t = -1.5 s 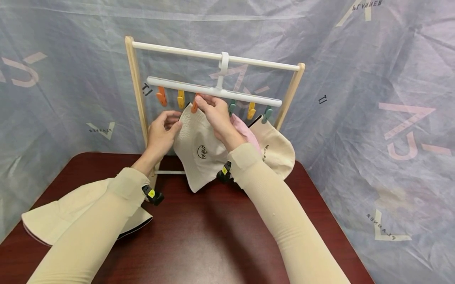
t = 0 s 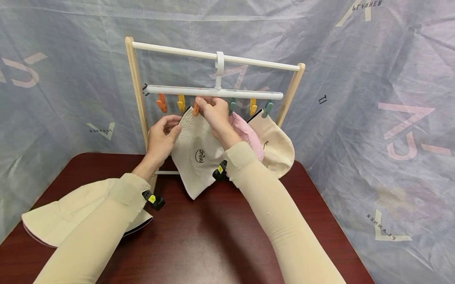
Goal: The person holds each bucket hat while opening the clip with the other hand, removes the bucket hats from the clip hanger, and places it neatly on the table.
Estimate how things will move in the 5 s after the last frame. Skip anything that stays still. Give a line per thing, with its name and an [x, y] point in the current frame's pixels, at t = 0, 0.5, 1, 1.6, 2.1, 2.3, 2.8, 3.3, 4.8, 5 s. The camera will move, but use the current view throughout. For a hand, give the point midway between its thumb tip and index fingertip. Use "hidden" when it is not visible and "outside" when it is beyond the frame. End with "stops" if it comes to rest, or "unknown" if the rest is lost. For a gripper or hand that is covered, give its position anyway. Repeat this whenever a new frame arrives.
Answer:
grey-beige Smiley bucket hat: [198, 153] [197, 157] [197, 160] [197, 164] [196, 165] stops
left hand: [181, 121] [179, 126] [178, 130] [176, 133] [174, 136] [174, 136] [173, 137] stops

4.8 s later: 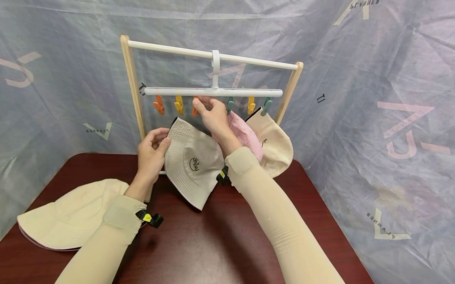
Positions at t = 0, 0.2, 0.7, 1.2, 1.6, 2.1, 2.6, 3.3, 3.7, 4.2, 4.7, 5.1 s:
grey-beige Smiley bucket hat: [193, 163] [193, 163] [193, 163] [193, 163] [193, 163] [193, 163] [192, 163] [190, 164] [189, 164] [188, 165] [185, 165] [182, 166]
white hanger with colored clips: [214, 92] [214, 92] [214, 92] [213, 92] [213, 91] [212, 92] [206, 87] stops
left hand: [169, 133] [169, 134] [169, 134] [169, 134] [169, 133] [169, 133] [168, 134] [166, 135] [164, 136] [160, 137] [154, 139] [150, 141]
right hand: [195, 99] [195, 99] [194, 99] [194, 99] [194, 98] [194, 98] [193, 98] [198, 100] [204, 106] [218, 121] [226, 141] [227, 153]

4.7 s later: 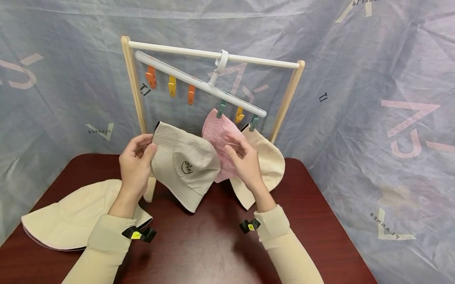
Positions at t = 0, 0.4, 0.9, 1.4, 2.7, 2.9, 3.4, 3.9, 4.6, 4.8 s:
grey-beige Smiley bucket hat: [185, 166] [181, 166] [180, 167] [178, 168] [179, 168] [179, 168] [180, 169] [179, 169] [176, 169] [175, 170]
left hand: [154, 139] [150, 141] [146, 143] [143, 144] [144, 144] [143, 144] [142, 144] [141, 145] [135, 146] [134, 148]
right hand: [226, 141] [228, 153] [224, 163] [223, 168] [213, 178] stops

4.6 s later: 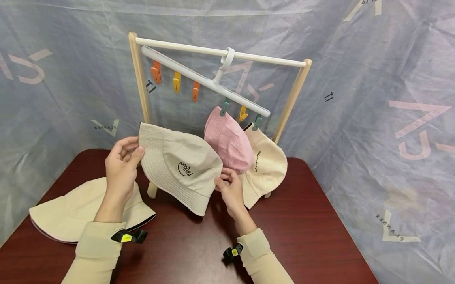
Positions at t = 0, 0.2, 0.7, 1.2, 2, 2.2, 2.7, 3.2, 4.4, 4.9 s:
grey-beige Smiley bucket hat: [180, 166] [179, 167] [177, 170] [174, 175] [173, 183] [173, 183] [172, 184] [172, 185] [177, 194] [176, 194]
left hand: [140, 143] [139, 144] [136, 150] [132, 157] [128, 168] [126, 169] [123, 175] [122, 179] [130, 194] [129, 195]
right hand: [217, 174] [217, 174] [217, 174] [216, 175] [213, 177] [213, 176] [212, 171] [210, 167] [207, 170] [205, 170]

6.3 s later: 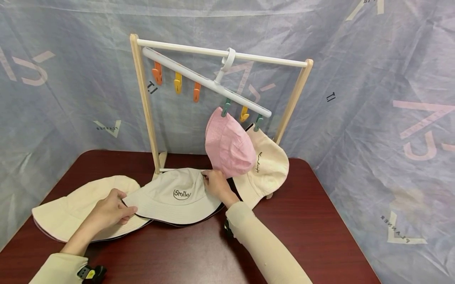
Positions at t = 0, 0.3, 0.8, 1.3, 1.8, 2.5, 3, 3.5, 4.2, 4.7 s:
left hand: [130, 202] [131, 201] [131, 191] [137, 176] [151, 155] [185, 131] [201, 125] [208, 124] stops
right hand: [203, 176] [203, 177] [204, 172] [212, 153] [226, 135] [236, 122] [237, 120] [238, 120] [238, 120] [236, 116]

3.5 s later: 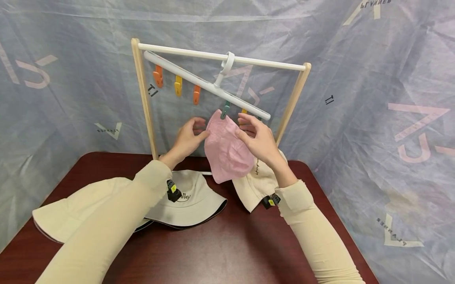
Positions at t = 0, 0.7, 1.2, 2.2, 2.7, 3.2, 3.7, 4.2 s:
right hand: [238, 123] [237, 123] [235, 118] [229, 112] [227, 107] stops

